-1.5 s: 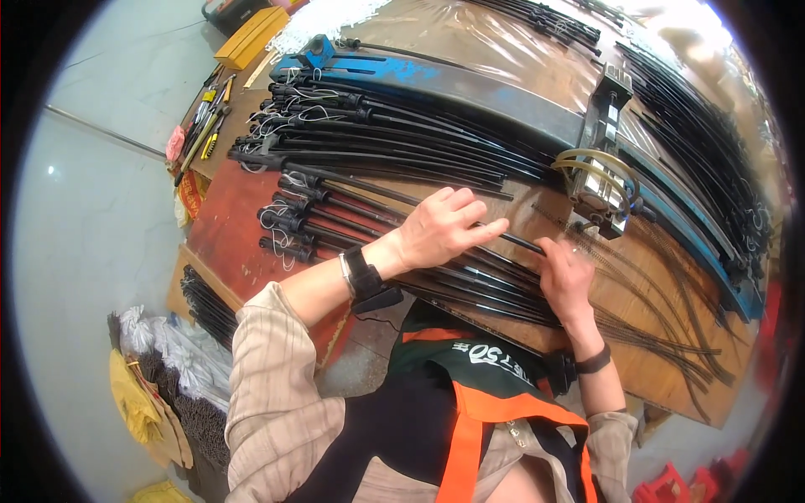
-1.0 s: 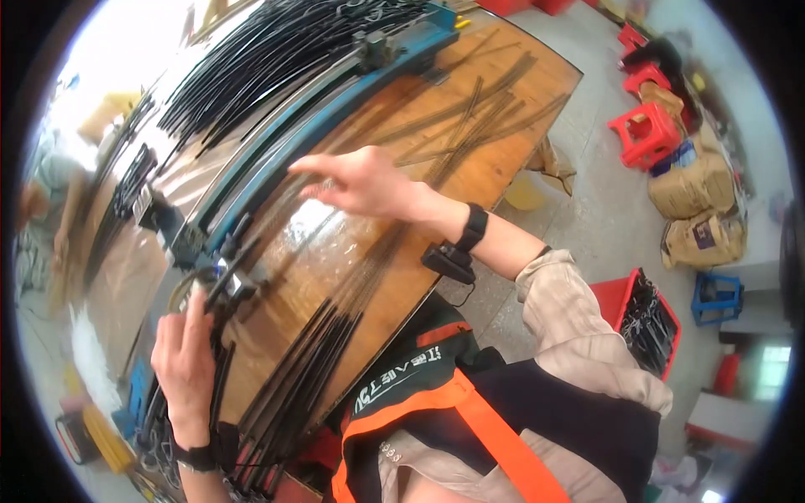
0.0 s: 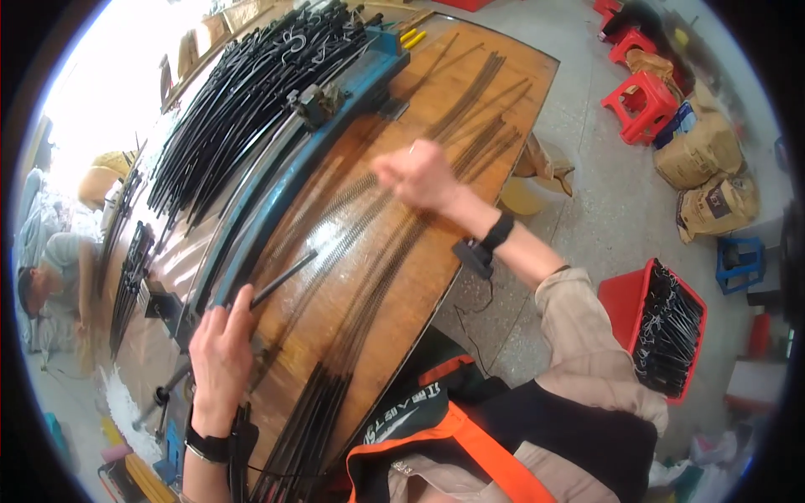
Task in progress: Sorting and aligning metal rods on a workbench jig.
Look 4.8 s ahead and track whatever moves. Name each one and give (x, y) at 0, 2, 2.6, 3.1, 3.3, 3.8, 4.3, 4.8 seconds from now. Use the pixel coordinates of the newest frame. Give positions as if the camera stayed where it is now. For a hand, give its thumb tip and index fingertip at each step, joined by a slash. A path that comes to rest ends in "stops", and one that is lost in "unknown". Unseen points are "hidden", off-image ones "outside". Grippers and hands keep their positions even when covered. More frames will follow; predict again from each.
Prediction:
black umbrella shaft with handle: (224, 327) (176, 437) (177, 439) (188, 389) (186, 387) (182, 382) (184, 370) (185, 383)
long thin coil spring: (396, 170) (102, 305) (98, 306) (244, 225) (260, 199) (257, 197) hidden hidden
black valve lever: (217, 339) (217, 339) (217, 339) (217, 339) (217, 339) (217, 339) (217, 339) (215, 323)
left hand: (238, 318)/(243, 285) (165, 456)/(155, 449) (166, 457)/(157, 451) (182, 385)/(179, 379) (180, 358)/(180, 360) (179, 342)/(181, 346) (186, 342)/(182, 346) (182, 346)/(183, 353)
right hand: (372, 191)/(371, 173) (167, 343)/(167, 338) (182, 354)/(183, 348) (271, 159)/(267, 155) (291, 144)/(293, 141) (287, 137)/(290, 133) (297, 150)/(278, 146) (263, 291)/(250, 284)

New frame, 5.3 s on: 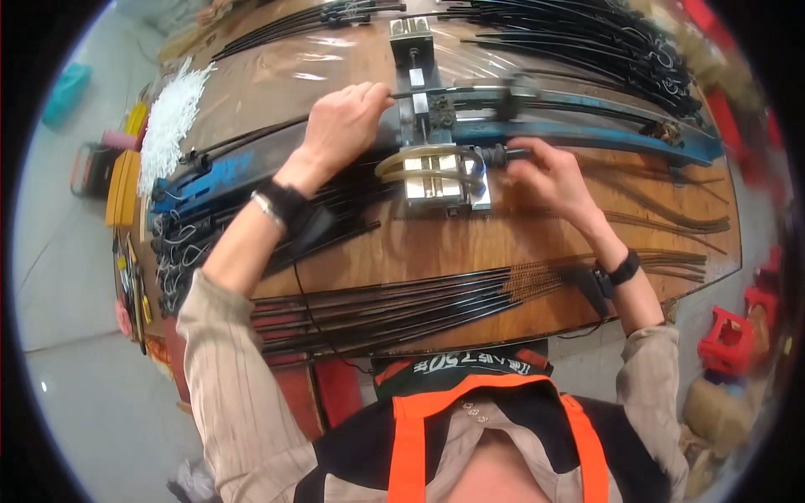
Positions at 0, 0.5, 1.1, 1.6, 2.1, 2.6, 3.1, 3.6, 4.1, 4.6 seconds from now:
black umbrella shaft with handle: (302, 122) (284, 60) stops
black umbrella shaft with handle: hidden hidden (288, 252) (298, 252) (312, 244) (308, 239) (315, 161) (401, 89) (346, 115) (210, 87)
long thin coil spring: hidden hidden (577, 230) (604, 234) (616, 223) (590, 243) (641, 190) (660, 203) (654, 201) (518, 68)
left hand: (373, 105)/(365, 108) (356, 192)/(356, 187) (339, 246)/(346, 231) (354, 240)/(378, 216) (397, 241)/(414, 220) (431, 252)/(434, 240) (414, 144)/(445, 119) (479, 125)/(513, 119) (438, 139)/(472, 127) (219, 94)/(218, 67)
right hand: (510, 187)/(509, 168) (447, 252)/(430, 241) (415, 255)/(412, 242) (475, 222)/(465, 210) (496, 234)/(472, 213) (500, 235)/(474, 217) (555, 157)/(570, 126) (591, 153)/(606, 127) (557, 163)/(569, 136) (554, 124)/(553, 122)

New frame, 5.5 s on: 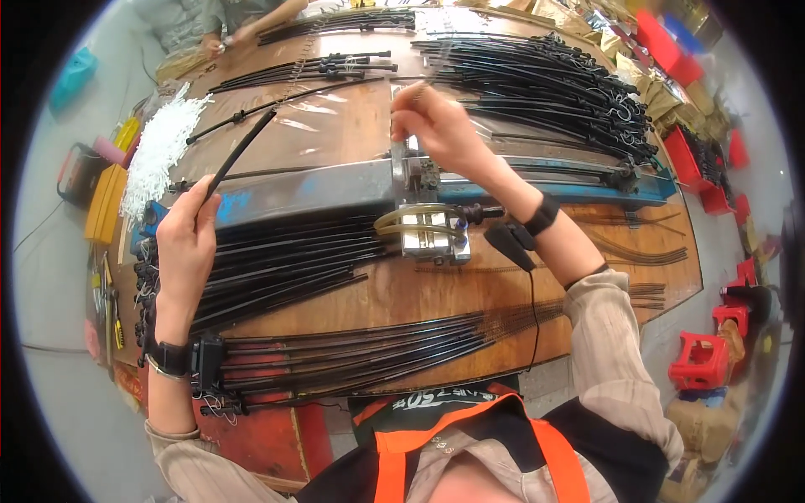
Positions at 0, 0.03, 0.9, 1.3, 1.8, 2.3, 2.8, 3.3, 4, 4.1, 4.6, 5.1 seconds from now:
black umbrella shaft with handle: (208, 195) (210, 193) (214, 197) (220, 204) (244, 205) (280, 179) (300, 191) (290, 182) (266, 145) (283, 122) stops
long thin coil spring: (396, 35) (397, 36) (357, 9) (371, 57) (465, 149) (513, 159) hidden hidden hidden hidden hidden hidden
left hand: (213, 197)/(211, 176) (216, 196)/(214, 174) (217, 198)/(216, 177) (224, 208)/(222, 190) (274, 197)/(278, 180) (375, 167)/(363, 172) (380, 167)/(375, 165) (368, 170)/(356, 174) (305, 148)/(308, 139) (304, 133)/(308, 118) (643, 459)/(593, 112) (360, 250)/(352, 245)
right hand: (391, 118)/(390, 113) (394, 118)/(392, 113) (373, 135)/(372, 127) (362, 165)/(354, 157) (570, 163)/(568, 162) (585, 164)/(585, 163) (574, 174)/(566, 159) (495, 229)/(497, 210) (464, 280)/(465, 269) (457, 287)/(454, 276) (449, 300)/(434, 287) (440, 295)/(434, 284)

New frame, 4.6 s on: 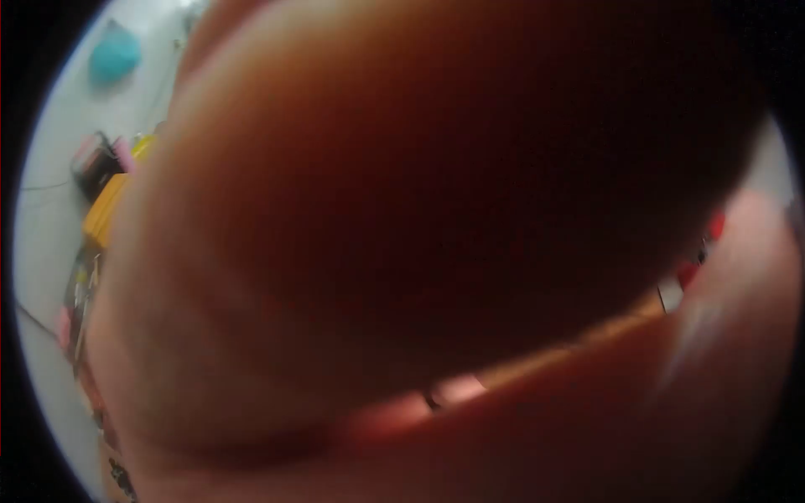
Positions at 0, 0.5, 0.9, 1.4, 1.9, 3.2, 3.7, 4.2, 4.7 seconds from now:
black umbrella shaft with handle: hidden hidden (257, 308) (314, 357) (349, 342) (352, 266) (346, 291) (253, 214) (241, 234)
long thin coil spring: hidden hidden (522, 363) (550, 357) (564, 349) (590, 317) (570, 323) (457, 120) (411, 122)
left hand: (561, 408)/(530, 242) (356, 321)/(350, 316) (349, 332)/(341, 328) (390, 366)/(375, 363) (420, 360)/(427, 351) (367, 271)/(404, 253) (362, 293)/(401, 279) (252, 219)/(256, 195) (241, 243)/(245, 223)
right hand: (429, 379)/(416, 366) (422, 373)/(417, 362) (412, 359)/(407, 351) (435, 353)/(432, 352) (462, 356)/(470, 336) (530, 295)/(541, 278) (492, 307)/(496, 290) (416, 225)/(410, 221) (394, 239)/(401, 236)

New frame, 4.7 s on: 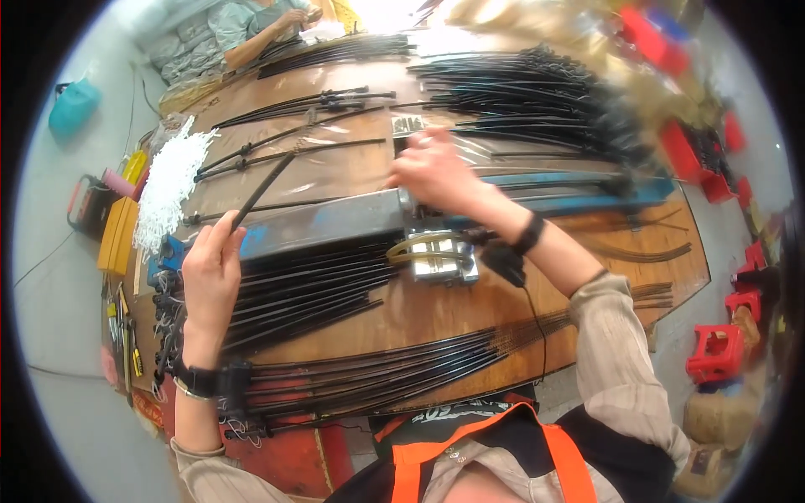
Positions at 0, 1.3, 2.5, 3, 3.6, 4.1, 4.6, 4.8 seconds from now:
black umbrella shaft with handle: (234, 224) (296, 216) (277, 173) stops
black umbrella shaft with handle: hidden hidden hidden hidden (287, 295) (296, 326) (306, 339) (304, 348)
long thin coil spring: hidden hidden hidden hidden (576, 270) (564, 292) (560, 301) (559, 306)
left hand: (237, 232)/(235, 211) (372, 194)/(364, 200) (296, 196)/(303, 177) (308, 276)/(306, 269) (322, 292)/(341, 271) (345, 322)/(358, 303) (358, 335)/(370, 317) (368, 346)/(380, 327)
right hand: (395, 182)/(401, 178) (533, 224)/(529, 207) (488, 261)/(487, 245) (509, 277)/(508, 270) (466, 290)/(468, 273) (445, 310)/(439, 296) (435, 318)/(430, 301) (443, 328)/(431, 306)

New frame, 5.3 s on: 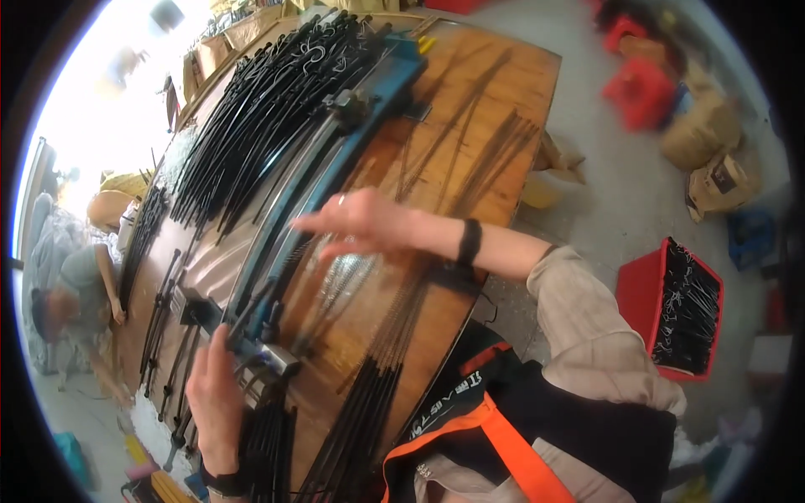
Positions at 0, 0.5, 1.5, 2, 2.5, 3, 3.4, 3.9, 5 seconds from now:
black umbrella shaft with handle: (220, 352) (219, 386) (162, 447) (194, 470) (194, 463) (205, 453) (205, 417) (206, 412) (184, 402)
long thin coil spring: (371, 207) (392, 228) (148, 260) (131, 319) (127, 327) (248, 271) (289, 207) hidden hidden
left hand: (225, 362)/(224, 334) (244, 361)/(248, 330) (168, 450)/(159, 444) (197, 471)/(189, 466) (197, 464)/(189, 459) (210, 433)/(203, 425) (220, 358)/(220, 366) (219, 362)/(220, 368) (197, 391)/(191, 392)
right hand: (328, 241)/(307, 213) (312, 271)/(293, 248) (222, 307)/(217, 306) (207, 351)/(204, 347) (198, 360)/(200, 354) (287, 184)/(284, 187) (318, 146)/(320, 143) (312, 250)/(289, 247) (360, 373)/(352, 367)

